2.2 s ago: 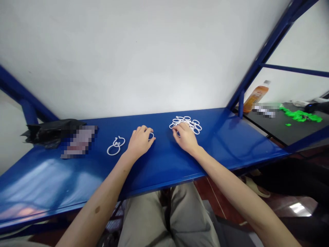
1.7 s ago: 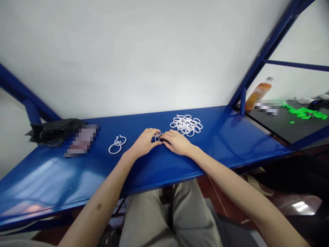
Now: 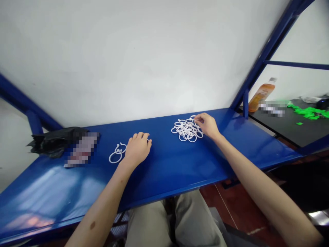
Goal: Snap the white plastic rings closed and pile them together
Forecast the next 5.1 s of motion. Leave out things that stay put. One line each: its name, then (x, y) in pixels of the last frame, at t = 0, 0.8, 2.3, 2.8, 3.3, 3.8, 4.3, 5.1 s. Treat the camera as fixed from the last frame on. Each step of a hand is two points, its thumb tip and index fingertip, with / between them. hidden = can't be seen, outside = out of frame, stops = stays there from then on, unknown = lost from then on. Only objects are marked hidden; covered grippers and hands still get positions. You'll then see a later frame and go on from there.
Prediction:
white plastic ring: hidden (157, 140) (168, 145) (199, 124) hidden hidden hidden hidden
white plastic ring: (121, 148) (121, 148) (121, 148) (137, 145) (152, 141) (162, 139) (166, 143) (188, 127)
white plastic ring: (115, 157) (115, 157) (115, 157) (115, 157) (115, 157) (115, 157) (115, 157) (138, 150)
left hand: (150, 139)/(149, 135) (159, 143)/(159, 130) (163, 143)/(165, 142) (137, 140)/(131, 138) (157, 142)/(155, 134) (163, 143)/(159, 137) (163, 138)/(163, 141) (141, 137)/(131, 136)
right hand: (195, 121)/(194, 120) (173, 130)/(171, 130) (168, 142)/(166, 143) (198, 122)/(196, 121) (194, 123)/(193, 123) (168, 141)/(168, 137) (168, 139)/(169, 141) (186, 125)/(183, 125)

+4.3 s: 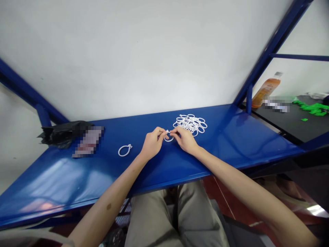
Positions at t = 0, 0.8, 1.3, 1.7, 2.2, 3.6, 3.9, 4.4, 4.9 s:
white plastic ring: (169, 136) (190, 120) hidden hidden hidden hidden hidden hidden hidden
white plastic ring: (124, 150) (143, 142) (152, 138) (153, 140) (163, 135) (169, 138) (189, 120) hidden hidden
left hand: (166, 132)/(165, 135) (144, 130)/(135, 130) (158, 135)/(160, 132) (151, 136)/(154, 137) (158, 134)/(158, 132) (164, 137)/(165, 133) (163, 137)/(163, 134) stops
right hand: (170, 133)/(171, 135) (188, 120)/(185, 119) (193, 116)/(191, 116) (183, 123)/(180, 124) (167, 137)/(170, 137) (169, 136)/(168, 137) (189, 120)/(186, 119) (198, 119)/(195, 118) (183, 125)/(187, 116)

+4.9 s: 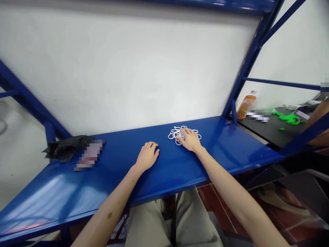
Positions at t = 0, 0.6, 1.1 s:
right hand: (177, 137)/(181, 128) (171, 133)/(176, 126) (165, 142)/(169, 132)

